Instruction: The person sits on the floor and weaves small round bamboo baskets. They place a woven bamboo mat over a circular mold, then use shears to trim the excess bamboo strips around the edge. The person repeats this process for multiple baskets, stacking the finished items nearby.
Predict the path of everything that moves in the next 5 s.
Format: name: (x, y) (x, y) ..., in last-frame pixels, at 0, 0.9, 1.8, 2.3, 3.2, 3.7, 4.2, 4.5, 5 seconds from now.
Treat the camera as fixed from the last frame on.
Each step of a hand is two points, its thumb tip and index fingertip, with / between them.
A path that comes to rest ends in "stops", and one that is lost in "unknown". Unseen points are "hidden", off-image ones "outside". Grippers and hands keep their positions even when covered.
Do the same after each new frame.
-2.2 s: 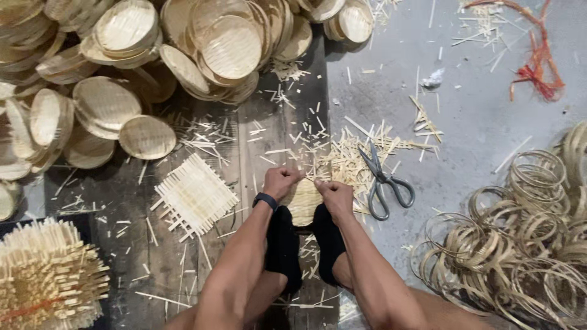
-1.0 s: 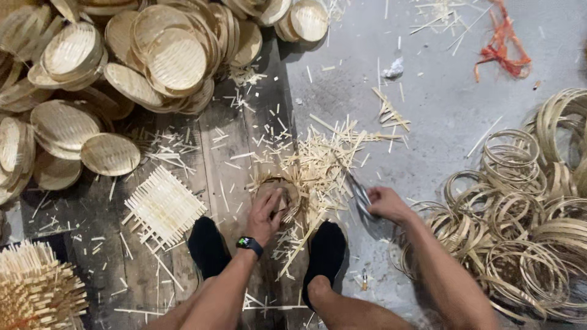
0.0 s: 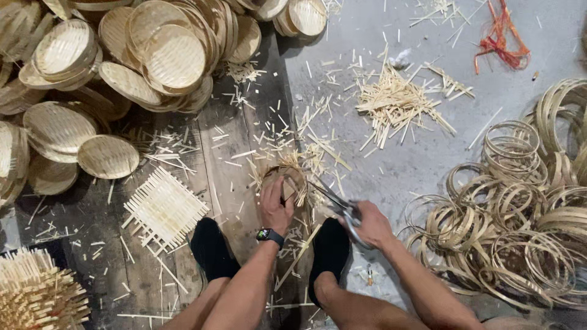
metal shears: (345, 209) (334, 184) (328, 182) (319, 184) (324, 186) (318, 182) (315, 181) (321, 181) (347, 167)
small round bamboo basket: (283, 184) (289, 188) (289, 193) (288, 191) (283, 194) stops
left hand: (289, 199)/(281, 177) (289, 206)/(292, 182) (289, 204)/(287, 185) (294, 203)/(294, 185) (293, 198)/(287, 180) (293, 201)/(282, 180) (286, 207)/(286, 183) (291, 206)/(289, 186) (280, 198)/(274, 182)
right hand: (340, 220)/(353, 209) (345, 192)/(353, 183) (336, 192)/(348, 181) (340, 189)/(342, 179) (330, 196)/(341, 180) (329, 189)/(342, 179) (330, 189)/(337, 177) (326, 192)/(340, 180) (349, 182)/(365, 176)

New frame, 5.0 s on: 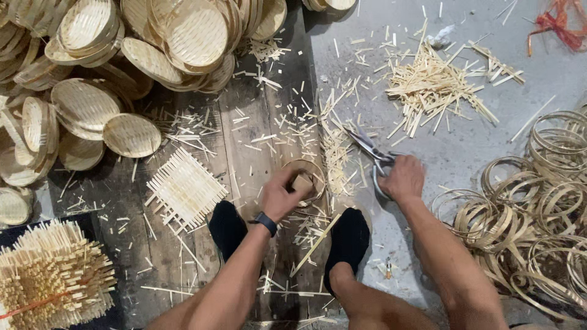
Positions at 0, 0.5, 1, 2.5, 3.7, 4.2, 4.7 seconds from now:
metal shears: (376, 156) (390, 157) stops
round wooden mold with block handle: (303, 182) (312, 191) (309, 188) (332, 196) (299, 180) stops
small round bamboo basket: (303, 182) (311, 190) (309, 189) outside hidden hidden hidden
woven bamboo mat for a basket: (186, 189) (186, 189) (186, 189) (186, 189) (213, 181) (274, 225) (286, 226)
left hand: (302, 185)/(296, 168) (296, 178)/(291, 175) (290, 194)/(292, 195) (260, 142)/(260, 140) (190, 193)/(176, 189) (250, 180)/(246, 170) (265, 214)/(260, 195)
right hand: (377, 172)/(395, 166) (324, 176)/(327, 177) (328, 194)/(329, 199) (343, 188)/(336, 195) (315, 188)/(314, 192) (309, 181)/(318, 158) (311, 222)/(313, 214)

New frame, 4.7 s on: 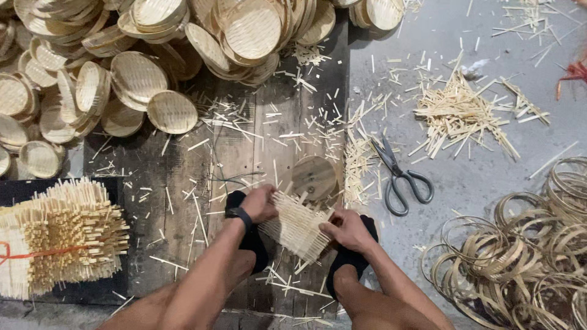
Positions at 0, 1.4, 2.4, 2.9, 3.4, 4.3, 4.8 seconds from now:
woven bamboo mat for a basket: (298, 225) (313, 177) (311, 174) (329, 176) stops
thin bamboo ring: hidden hidden (372, 238) (400, 201) (367, 228) (337, 188) (343, 185)
left hand: (276, 213)/(274, 194) (296, 185)/(290, 179) (293, 181)/(284, 173) (349, 178)/(348, 167) (352, 176)/(355, 192) (313, 154)/(330, 169) (323, 153)/(318, 168)
right hand: (322, 225)/(324, 219) (335, 185)/(340, 187) (387, 195)/(396, 187) (427, 214)/(422, 215) (371, 196)/(374, 190) (363, 176)/(360, 170) (373, 158)/(368, 183)

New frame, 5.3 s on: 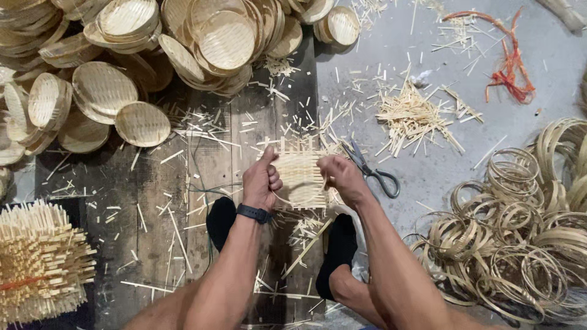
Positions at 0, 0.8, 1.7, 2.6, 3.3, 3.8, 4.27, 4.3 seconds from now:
metal shears: (370, 172) (370, 172) (370, 172) (370, 172) (370, 172) (362, 172) (354, 182) (354, 183)
left hand: (270, 153)/(274, 160) (267, 178)/(261, 175) (269, 180)/(264, 175) (295, 153)/(293, 154) (290, 159)/(287, 150) (284, 214)/(290, 203) (294, 191)/(295, 171) (294, 191)/(296, 171)
right hand: (323, 159)/(321, 169) (310, 175)/(313, 171) (311, 175)/(314, 172) (295, 192)/(294, 204) (355, 139)/(357, 148) (376, 188)/(380, 184) (357, 199)/(361, 195) (356, 200)/(360, 196)

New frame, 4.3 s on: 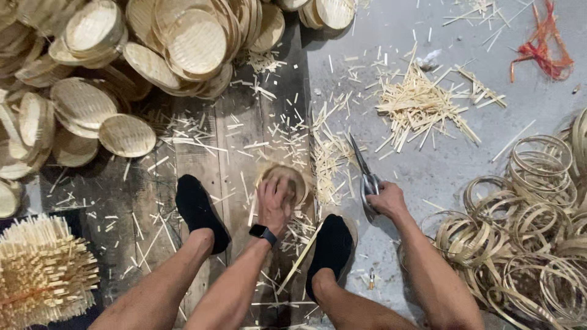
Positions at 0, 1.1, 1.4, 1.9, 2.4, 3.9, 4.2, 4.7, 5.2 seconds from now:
metal shears: (368, 178) (331, 178) (336, 175) (335, 172) (324, 172) (328, 175) (324, 176) stops
woven bamboo mat for a basket: (283, 187) (285, 175) (286, 176) (277, 175) (278, 178) (279, 181) (279, 182) (281, 185) (283, 187)
left hand: (290, 193)/(289, 173) (295, 184)/(277, 167) (291, 187)/(279, 165) (288, 186)/(281, 163) (287, 188)/(273, 165) (273, 198)/(286, 175) (280, 199)/(289, 176) (281, 197)/(288, 177) (283, 202)/(291, 179)
right hand: (370, 196)/(376, 191) (345, 187)/(355, 179) (354, 182)/(360, 176) (349, 182)/(360, 173) (343, 178)/(349, 171) (346, 181)/(355, 174) (341, 179)/(349, 172) (345, 182)/(353, 175) (345, 182)/(352, 173)

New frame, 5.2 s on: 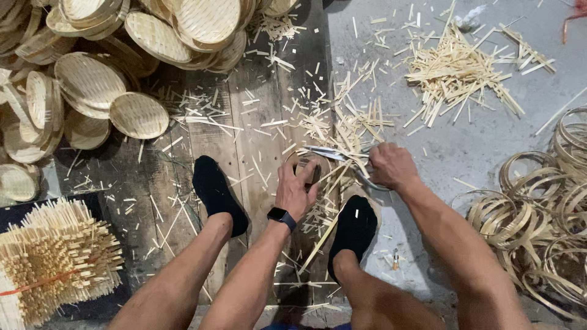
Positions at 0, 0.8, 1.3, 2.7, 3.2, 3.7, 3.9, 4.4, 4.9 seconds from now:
metal shears: (349, 159) (350, 162) (396, 139) (389, 155) stops
round wooden mold with block handle: (306, 170) (307, 171) (312, 172) (310, 179) (320, 185) (352, 171) (348, 172) (329, 155) (348, 165)
woven bamboo mat for a basket: (306, 169) (307, 170) (312, 172) (310, 179) (319, 185) (292, 146) outside hidden hidden
left hand: (306, 185)/(315, 160) (304, 189)/(321, 174) (320, 185)/(315, 164) (297, 188)/(299, 184) (311, 178)/(308, 169) (265, 131)/(266, 129) (209, 70)/(217, 67) outside (64, 233)/(54, 253)
right hand: (370, 165)/(377, 155) (362, 170)/(378, 159) (392, 158)/(413, 149) (332, 178)/(336, 178) (319, 189)/(333, 182) (368, 173)/(353, 168) (364, 173)/(349, 167) (341, 173)/(340, 159) (356, 176)/(360, 169)

